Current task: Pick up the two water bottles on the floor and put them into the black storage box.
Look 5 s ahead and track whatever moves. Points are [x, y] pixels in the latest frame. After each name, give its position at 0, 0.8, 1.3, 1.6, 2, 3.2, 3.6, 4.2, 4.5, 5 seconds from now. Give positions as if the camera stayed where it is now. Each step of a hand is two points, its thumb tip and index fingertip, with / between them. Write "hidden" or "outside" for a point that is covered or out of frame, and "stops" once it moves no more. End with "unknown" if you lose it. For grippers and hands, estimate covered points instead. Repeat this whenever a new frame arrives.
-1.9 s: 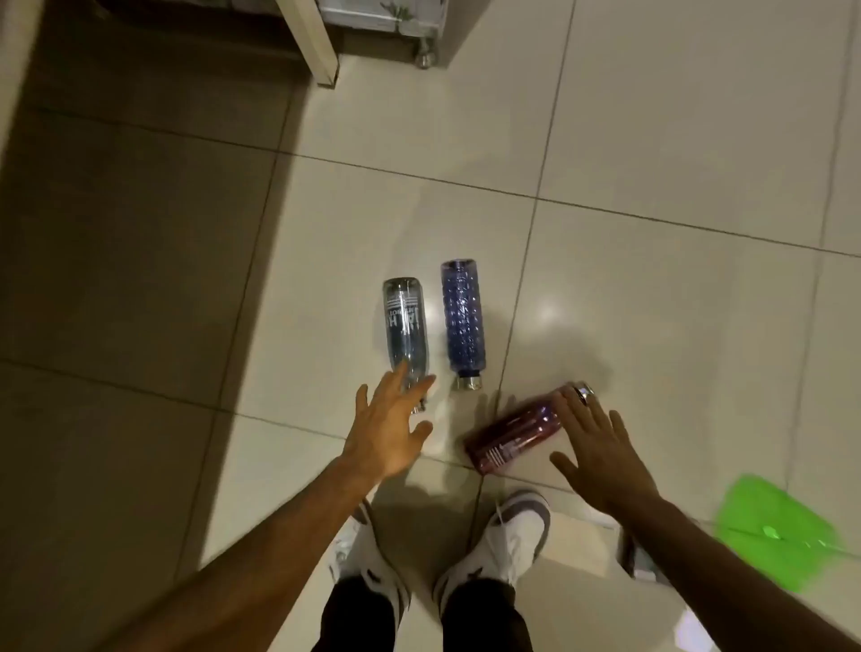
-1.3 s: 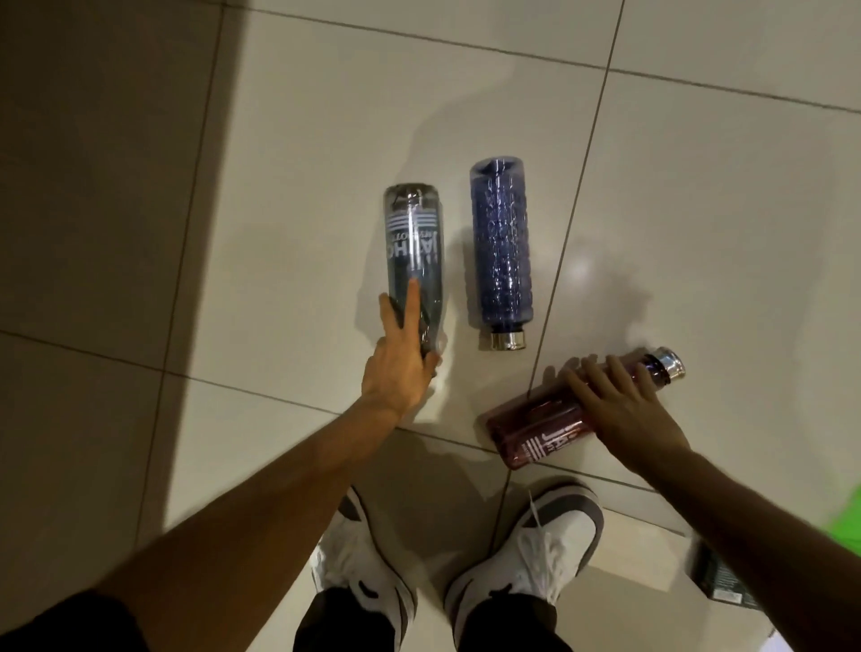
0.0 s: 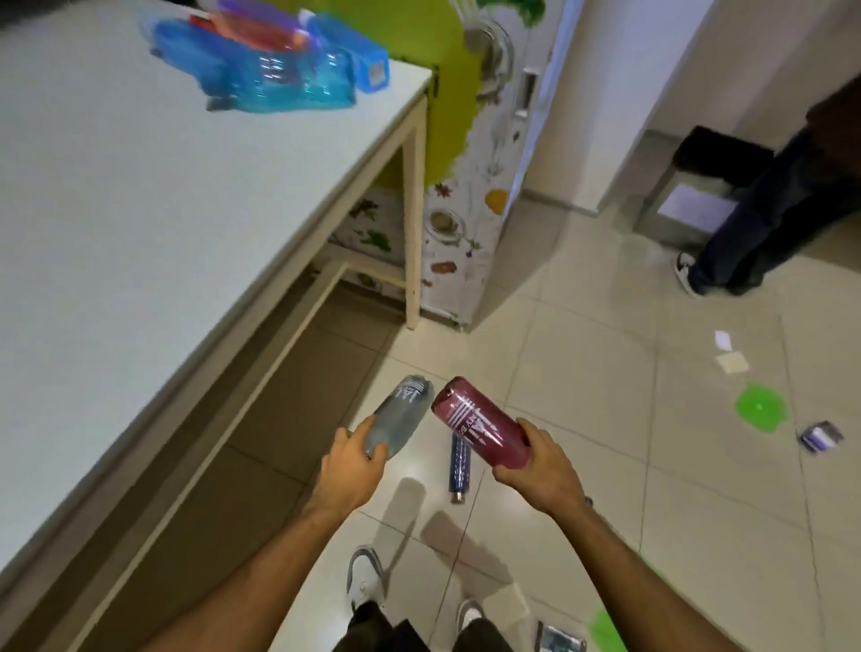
grey transparent bottle with steel cap: [394, 421] outside hidden hidden hidden hidden hidden hidden hidden hidden
maroon bottle with white lettering: [494, 436] outside hidden hidden hidden hidden hidden hidden hidden hidden
left hand: [379, 448]/[371, 418] outside unknown
right hand: [489, 475]/[507, 427] outside unknown

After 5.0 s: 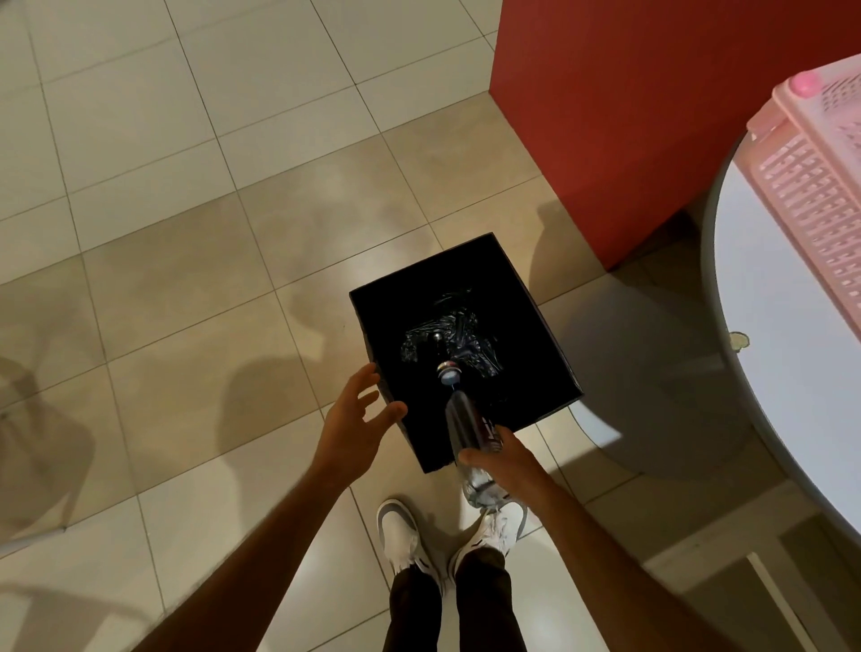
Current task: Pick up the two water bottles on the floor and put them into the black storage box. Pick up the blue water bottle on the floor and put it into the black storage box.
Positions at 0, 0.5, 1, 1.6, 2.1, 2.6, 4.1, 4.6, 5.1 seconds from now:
grey transparent bottle with steel cap: [470, 437] [424, 407] hidden hidden hidden hidden hidden hidden hidden
left hand: [399, 408]/[380, 366] [400, 426]/[382, 385] [536, 498]/[507, 379] unknown
right hand: [458, 456]/[482, 432] [465, 479]/[480, 443] [620, 581]/[651, 472] unknown

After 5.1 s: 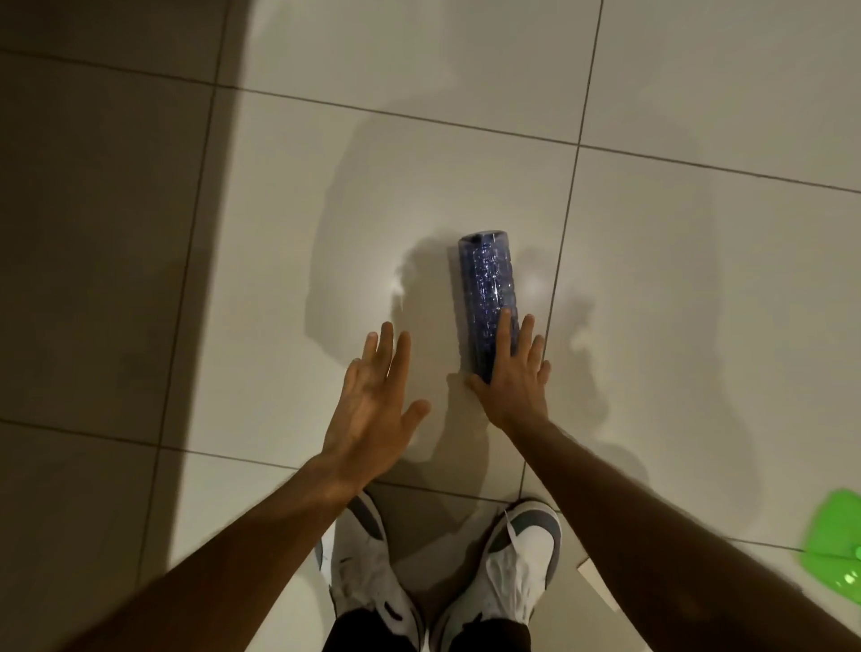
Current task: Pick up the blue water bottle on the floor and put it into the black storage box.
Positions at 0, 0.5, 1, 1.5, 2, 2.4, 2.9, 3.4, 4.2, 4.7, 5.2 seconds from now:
dark blue textured bottle: [490, 307] [511, 335] hidden hidden hidden hidden hidden hidden hidden hidden hidden
left hand: [431, 400]/[403, 330] [416, 429]/[377, 333] unknown
right hand: [467, 374]/[510, 314] [507, 430]/[544, 333] unknown

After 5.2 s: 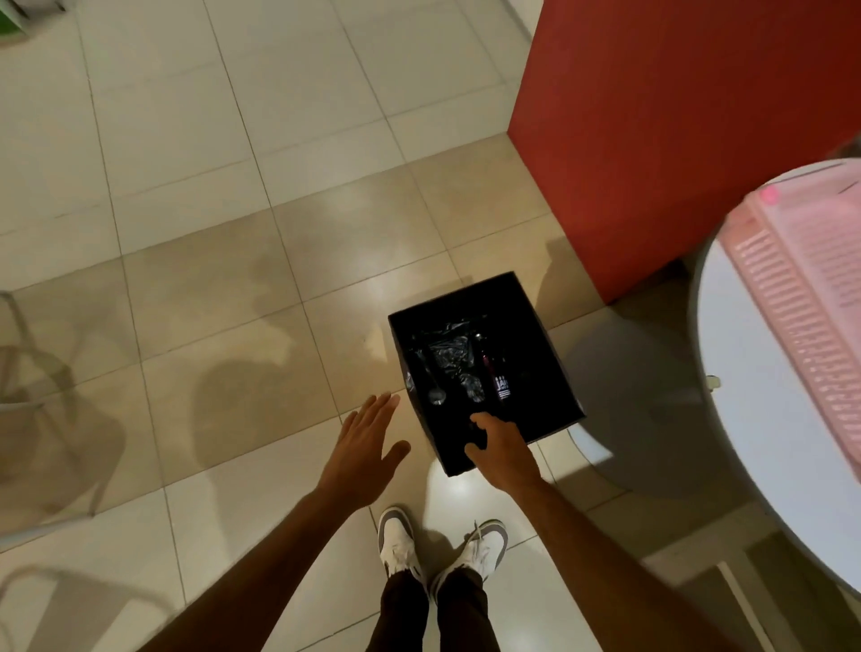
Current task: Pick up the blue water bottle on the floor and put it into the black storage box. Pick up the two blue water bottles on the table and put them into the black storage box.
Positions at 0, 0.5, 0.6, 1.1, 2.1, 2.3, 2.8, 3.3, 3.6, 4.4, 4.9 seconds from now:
left hand: [409, 436]/[394, 390] [531, 450]/[526, 363] [601, 502]/[607, 401] outside unknown
right hand: [468, 445]/[475, 417] [647, 524]/[676, 451] [717, 600]/[770, 520] outside unknown

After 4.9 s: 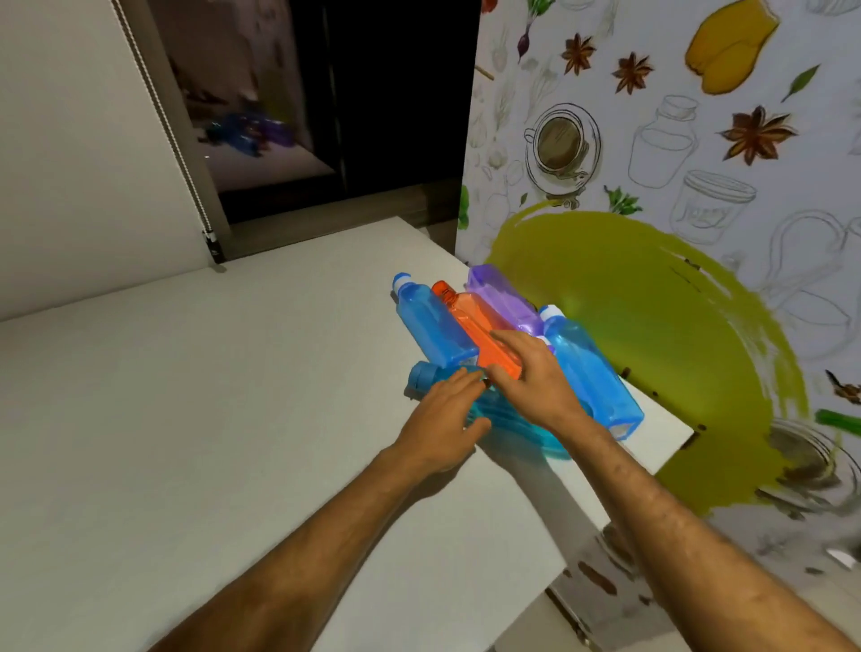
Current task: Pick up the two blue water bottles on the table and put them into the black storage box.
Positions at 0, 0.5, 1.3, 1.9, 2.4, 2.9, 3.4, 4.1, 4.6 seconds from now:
teal curved plastic bottle: [500, 414] [487, 410] [397, 457] [347, 499] outside hidden hidden hidden hidden
blue plastic bottle with white-banded cap: [435, 324] [427, 319] [419, 352] [409, 360] [268, 475] hidden hidden hidden hidden
left hand: [491, 418]/[494, 376] [477, 402]/[474, 376] [423, 418]/[394, 378] [384, 480]/[325, 406] outside/[86, 595] unknown
right hand: [491, 366]/[492, 331] [431, 334]/[429, 304] [427, 399]/[416, 349] [414, 407]/[405, 348] [284, 549]/[254, 469] unknown

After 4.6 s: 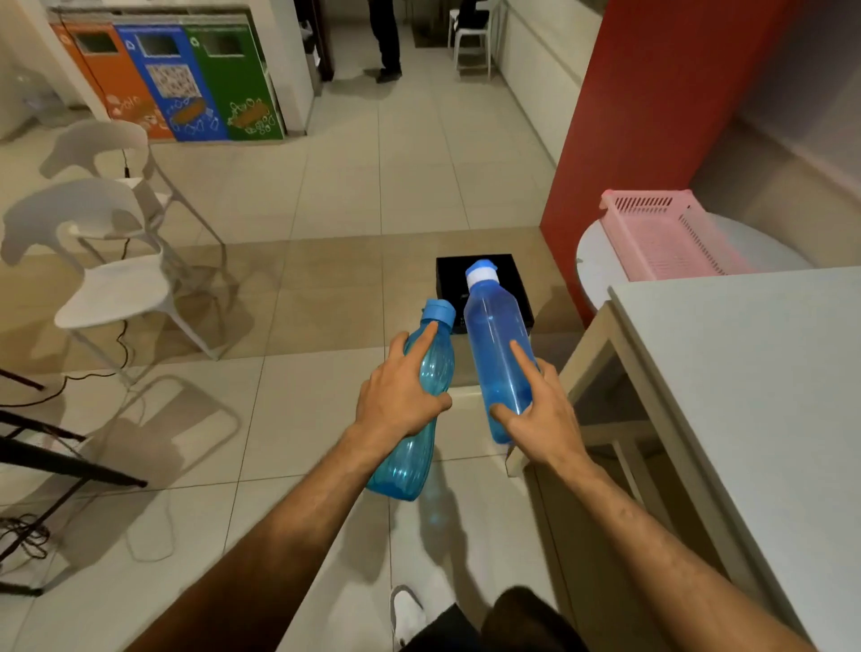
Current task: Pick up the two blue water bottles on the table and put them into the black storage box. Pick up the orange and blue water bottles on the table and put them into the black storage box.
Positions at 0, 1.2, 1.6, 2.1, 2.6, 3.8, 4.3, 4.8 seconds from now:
teal curved plastic bottle: [414, 403] [429, 215] [434, 210] [436, 254] [445, 260] [472, 222] hidden hidden
blue plastic bottle with white-banded cap: [500, 352] [486, 177] [486, 185] [478, 271] [470, 264] hidden hidden hidden
left hand: [445, 397]/[431, 319] [448, 213]/[442, 173] [452, 212]/[447, 180] [452, 252]/[441, 236] [458, 265]/[453, 248] [469, 235]/[475, 209] [544, 224]/[574, 201] [616, 317]/[682, 300]
right hand: [494, 402]/[517, 335] [483, 227]/[499, 194] [479, 227]/[497, 208] [479, 285]/[486, 291] [484, 272]/[482, 281] [503, 245]/[515, 243] [560, 236]/[591, 232] [638, 357]/[696, 367]

